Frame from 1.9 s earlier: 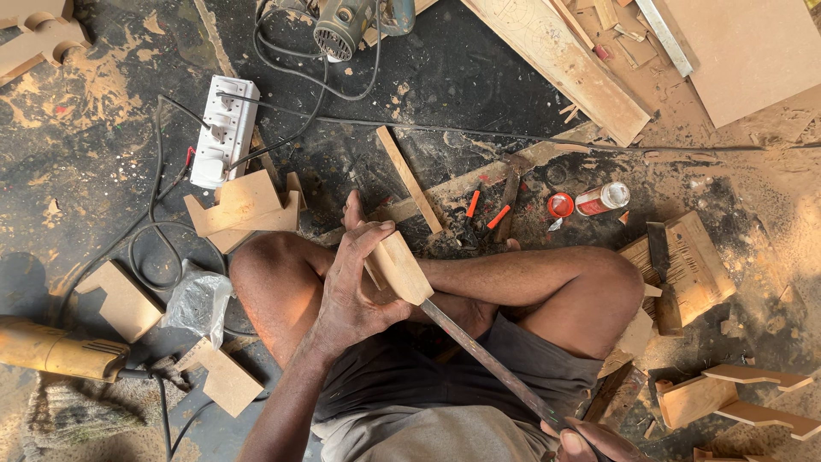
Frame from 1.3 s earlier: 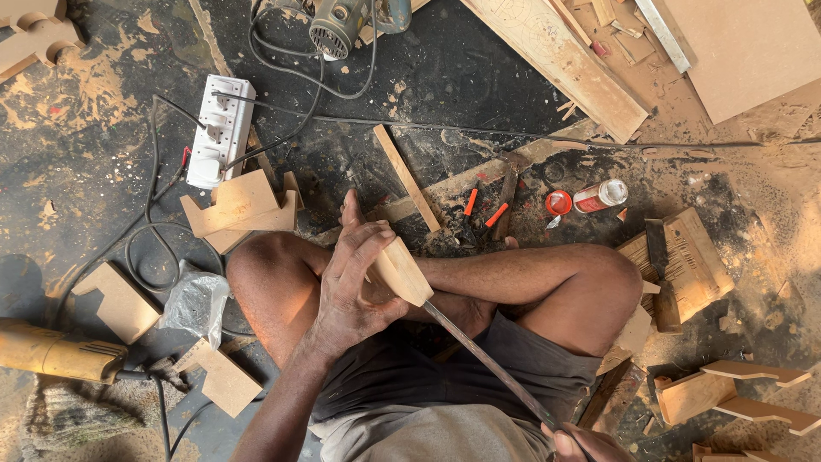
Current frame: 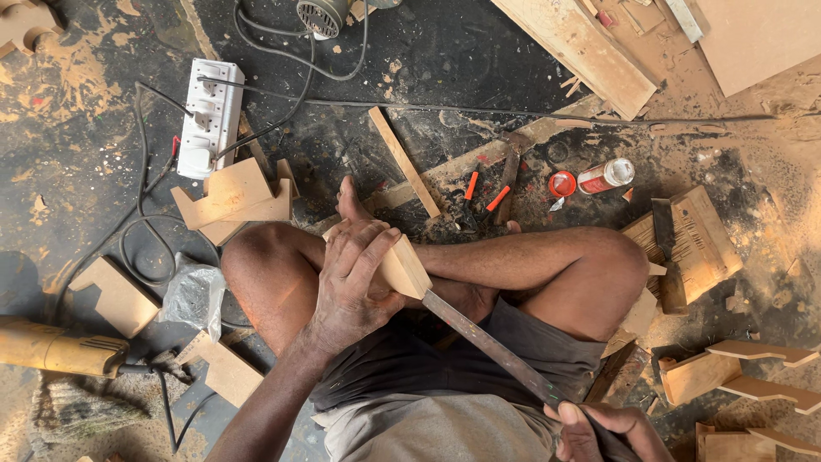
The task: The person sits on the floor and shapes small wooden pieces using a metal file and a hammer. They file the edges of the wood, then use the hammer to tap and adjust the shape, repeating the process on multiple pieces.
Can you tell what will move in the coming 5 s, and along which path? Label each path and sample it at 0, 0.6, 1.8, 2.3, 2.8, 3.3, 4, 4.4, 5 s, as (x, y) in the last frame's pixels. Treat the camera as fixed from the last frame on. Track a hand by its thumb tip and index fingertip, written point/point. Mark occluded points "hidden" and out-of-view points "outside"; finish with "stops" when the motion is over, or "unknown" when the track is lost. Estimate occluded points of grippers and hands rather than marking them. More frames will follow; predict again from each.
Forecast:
metal try square with dark handle: (498, 352) (500, 357) (499, 342) (669, 337) (633, 375) (615, 359) hidden hidden hidden
notched MDF piece with nails: (409, 268) (409, 274) (420, 288) (420, 270) (394, 267) stops
pale notched wooden template piece: (393, 267) (392, 273) (401, 289) (399, 243) (342, 160) (359, 174) (142, 264) (168, 336) (223, 363)
left hand: (402, 286)/(395, 232) (400, 296)/(399, 239) (398, 322)/(411, 254) (403, 275)/(391, 210) (359, 171)/(338, 127) (372, 200)/(381, 151) (184, 278)/(128, 305) (144, 377)/(158, 378) (228, 386)/(251, 378)
right hand: (568, 410)/(579, 409) (574, 394)/(580, 405) (552, 370)/(560, 370) (701, 383)/(694, 394) (648, 400)/(633, 385) (618, 384)/(617, 396) (340, 182)/(312, 201) (320, 199)/(320, 189) (307, 206)/(325, 186)

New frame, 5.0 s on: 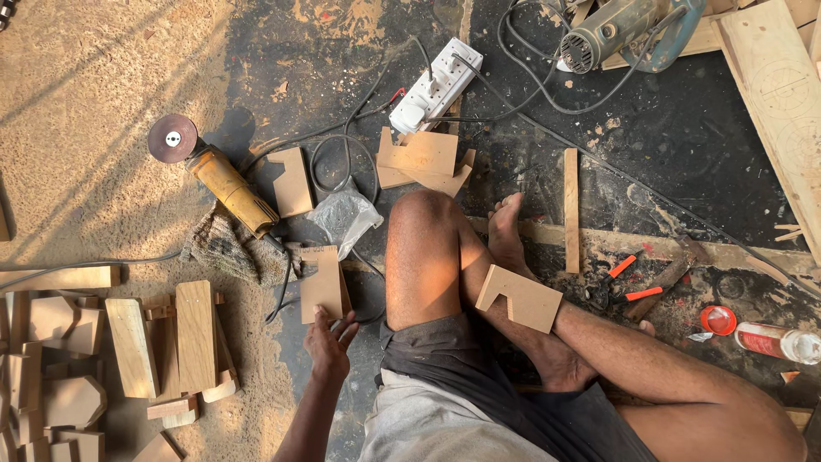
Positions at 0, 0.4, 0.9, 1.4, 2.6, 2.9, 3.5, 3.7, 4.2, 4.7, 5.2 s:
pale notched wooden template piece: (321, 284) (325, 280) (323, 264) (493, 318) (573, 364) (579, 359) (584, 360) (585, 360) (595, 358) (545, 300) (543, 298)
notched MDF piece: (333, 287) (329, 281) (330, 266) (528, 329) (623, 380) (624, 372) (628, 375) (627, 375) (626, 371) (565, 307) (557, 304)
left hand: (316, 304)/(329, 309) (353, 296)/(307, 298) (354, 284)/(313, 273) (491, 364)/(477, 303) (505, 416)/(561, 350) (512, 429)/(569, 348) (519, 420)/(566, 351) (522, 420)/(567, 352) (542, 399)/(564, 345) (508, 333)/(512, 315) (506, 323)/(511, 292)
right hand: (491, 207)/(502, 197) (472, 213)/(509, 192) (491, 209)/(499, 200) (561, 347)/(555, 277) (564, 383)/(606, 302) (569, 379)/(616, 302) (567, 387)/(624, 321) (565, 383)/(622, 320) (571, 374)/(640, 321) (564, 360)/(605, 323) (547, 362)/(551, 341)

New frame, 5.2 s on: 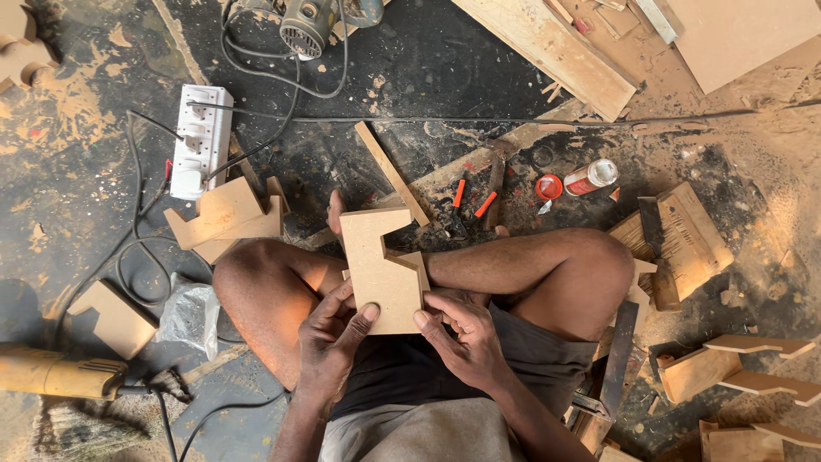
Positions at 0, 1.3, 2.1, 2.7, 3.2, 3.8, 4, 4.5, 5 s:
notched MDF piece with nails: (412, 268) (377, 279) (384, 279) (377, 276) (369, 221) (388, 170) (387, 163) stops
pale notched wooden template piece: (382, 271) (211, 440) outside outside hidden hidden hidden hidden hidden
notched MDF piece: (382, 273) (211, 440) outside outside hidden hidden hidden hidden hidden
hammer with wooden handle: (496, 180) (496, 180) (496, 180) (496, 180) (496, 180) (498, 181) (498, 179) (514, 162) (439, 173)
left hand: (372, 310)/(365, 279) (220, 461)/(211, 449) outside (223, 447)/(204, 460) (396, 238)/(370, 217) (389, 179)/(391, 164) (395, 203)/(376, 157) (382, 202)/(391, 165) (384, 201)/(391, 163)
right hand: (420, 319)/(417, 298) (440, 263)/(437, 252) (437, 268)/(443, 249) (405, 302)/(403, 242) (382, 275)/(414, 221) (490, 223)/(498, 208) (489, 229)/(504, 200) (504, 190)/(517, 186) (453, 202)/(451, 170)

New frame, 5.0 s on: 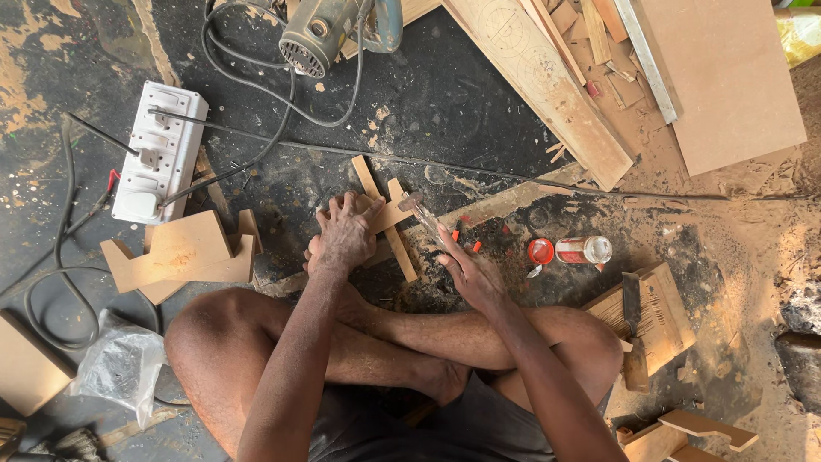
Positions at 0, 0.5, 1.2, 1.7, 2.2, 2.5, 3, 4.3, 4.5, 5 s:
notched MDF piece with nails: (386, 212) (386, 212) (386, 211) (385, 212) (385, 212) (386, 212) (383, 214) (355, 193) (354, 201) (364, 213)
hammer with wooden handle: (435, 228) (434, 219) (434, 216) (423, 224) (429, 218) (430, 217) (419, 224) (451, 218) (442, 223) (442, 225)
left hand: (367, 243)/(381, 202) (363, 240)/(381, 204) (364, 240)/(382, 203) (362, 240)/(382, 203) (364, 241)/(382, 203) (363, 243)/(382, 204) (362, 243)/(381, 203) (375, 211)/(335, 196) (355, 204)/(331, 204) (362, 242)/(348, 203)
right hand: (443, 258)/(446, 224) (442, 251)/(444, 221) (442, 251)/(447, 219) (438, 253)/(440, 222) (438, 250)/(439, 216) (440, 249)/(442, 214) (434, 255)/(436, 221) (450, 246)/(465, 217) (441, 248)/(454, 217) (439, 250)/(451, 220)

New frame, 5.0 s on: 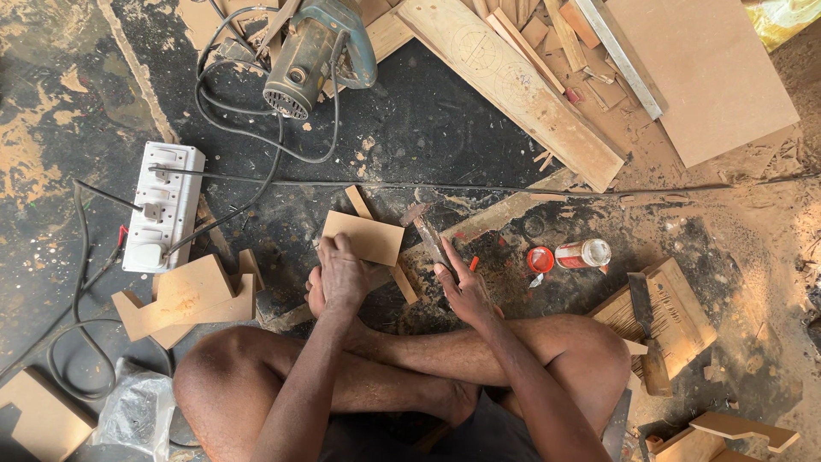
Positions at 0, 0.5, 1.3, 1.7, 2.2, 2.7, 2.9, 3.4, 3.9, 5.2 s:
notched MDF piece with nails: (362, 239) (370, 232) (373, 231) (373, 230) (372, 231) (373, 230) (364, 214) (380, 247) (379, 294) (420, 392)
hammer with wooden handle: (434, 244) (432, 242) (411, 241) (415, 239) (409, 242) (452, 226) (491, 235) (495, 242) stops
orange-handled pincers: (464, 271) (464, 271) (464, 271) (464, 271) (464, 271) (464, 271) (464, 271) (457, 272) (494, 309) outside
left hand: (363, 268)/(346, 231) (369, 263)/(368, 218) (371, 261)/(371, 216) (369, 260)/(371, 215) (369, 260)/(370, 215) (371, 259)/(367, 215) (369, 235)/(358, 206) (368, 248)/(386, 249) (369, 293)/(382, 284) (423, 383)/(419, 379)
right hand: (437, 267)/(446, 237) (439, 269)/(447, 236) (428, 271)/(428, 239) (430, 271)/(431, 237) (429, 273)/(429, 239) (461, 250)/(465, 237) (486, 238)/(491, 239) (443, 274)/(468, 252) (506, 264)/(493, 267) (509, 388)/(474, 348)

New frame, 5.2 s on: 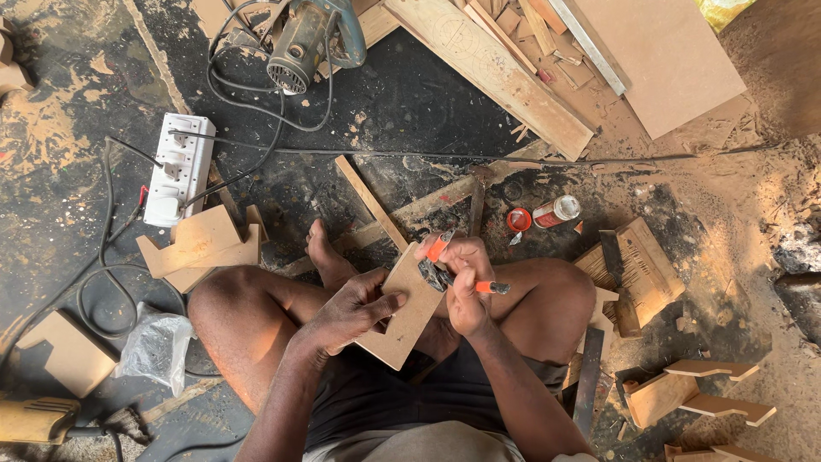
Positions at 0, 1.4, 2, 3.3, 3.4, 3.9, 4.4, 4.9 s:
notched MDF piece with nails: (404, 308) (395, 321) (380, 304) (378, 282) stops
orange-handled pincers: (452, 271) (465, 286) (510, 254) (468, 284) (471, 290) (488, 272) (493, 271) (503, 265)
left hand: (406, 296)/(404, 301) (404, 322)/(400, 294) (381, 304)/(375, 292) (391, 292)/(357, 256) (392, 293)/(368, 263) (399, 294)/(390, 273) (396, 294)/(385, 275) (394, 291)/(379, 271)
right hand: (470, 273)/(444, 251) (516, 264)/(465, 267) (593, 232)/(540, 230) (500, 294)/(479, 263) (503, 291)/(475, 266) (551, 254)/(502, 252) (546, 257)/(498, 255) (534, 279)/(489, 260)

